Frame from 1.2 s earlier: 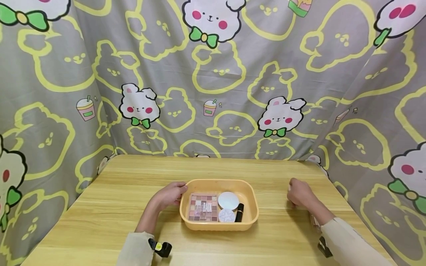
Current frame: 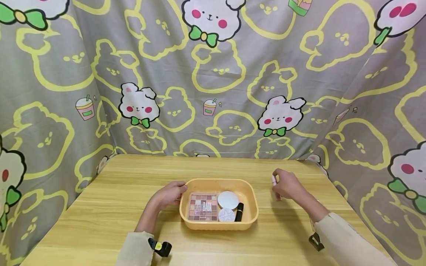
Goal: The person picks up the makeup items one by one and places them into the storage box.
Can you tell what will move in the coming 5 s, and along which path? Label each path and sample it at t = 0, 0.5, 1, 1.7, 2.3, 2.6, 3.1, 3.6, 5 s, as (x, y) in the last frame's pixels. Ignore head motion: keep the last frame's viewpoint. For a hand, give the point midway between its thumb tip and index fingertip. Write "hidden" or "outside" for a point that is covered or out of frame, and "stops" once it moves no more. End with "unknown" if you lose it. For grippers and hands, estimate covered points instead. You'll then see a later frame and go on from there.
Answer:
pink lip gloss tube: (276, 187) (266, 183) (257, 183) (248, 185) (243, 189) (243, 190) (241, 192) (240, 194) hidden
right hand: (276, 183) (265, 179) (256, 178) (246, 183) (242, 190) (241, 193) (241, 196) (242, 196) (244, 200)

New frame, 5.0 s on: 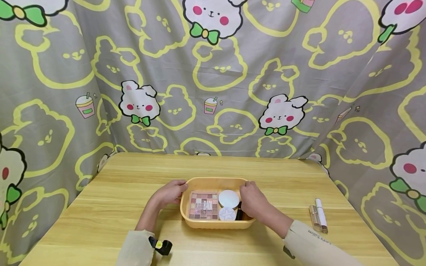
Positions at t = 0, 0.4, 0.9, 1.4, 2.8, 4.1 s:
right hand: (245, 199) (246, 202) (247, 205) (247, 206) (252, 180) (299, 194)

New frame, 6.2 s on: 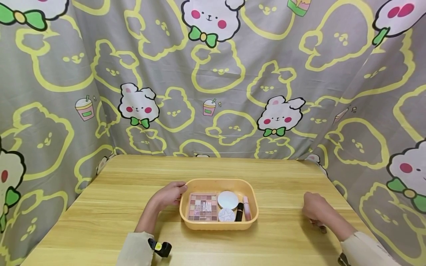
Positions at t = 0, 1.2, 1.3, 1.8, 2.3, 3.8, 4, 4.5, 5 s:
gold-capped concealer tube: (313, 221) (309, 216) (307, 214) (294, 203) (276, 188) (237, 183) (232, 186) (222, 192) (211, 199)
right hand: (311, 212) (308, 205) (307, 204) (295, 198) (278, 189) (237, 183) (232, 187) (223, 198) (212, 204)

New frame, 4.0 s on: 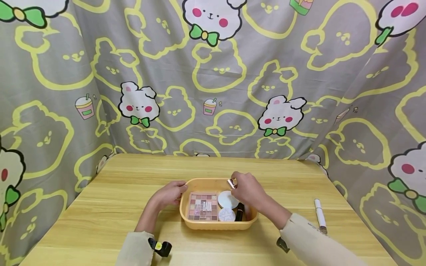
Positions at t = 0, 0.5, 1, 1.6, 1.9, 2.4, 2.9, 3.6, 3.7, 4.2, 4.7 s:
gold-capped concealer tube: (233, 185) (223, 192) (212, 199) (207, 201) (205, 204) (204, 206) (205, 207) (205, 207) (205, 207) (207, 210) (207, 210)
right hand: (233, 187) (224, 198) (212, 204) (206, 205) (206, 208) (205, 210) (204, 209) (206, 209) (206, 209) (211, 202) (223, 191)

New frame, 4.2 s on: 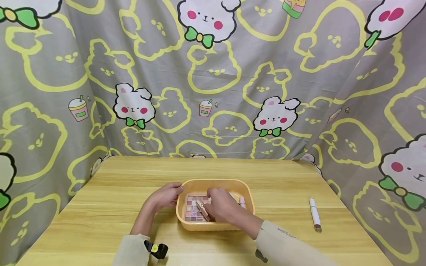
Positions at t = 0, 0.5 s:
right hand: (207, 203) (219, 192)

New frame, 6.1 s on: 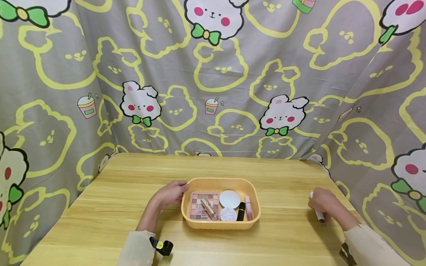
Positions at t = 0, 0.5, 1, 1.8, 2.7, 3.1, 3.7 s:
white makeup pen: hidden (313, 208) (305, 203) (293, 190) (270, 185) (258, 182) (239, 187)

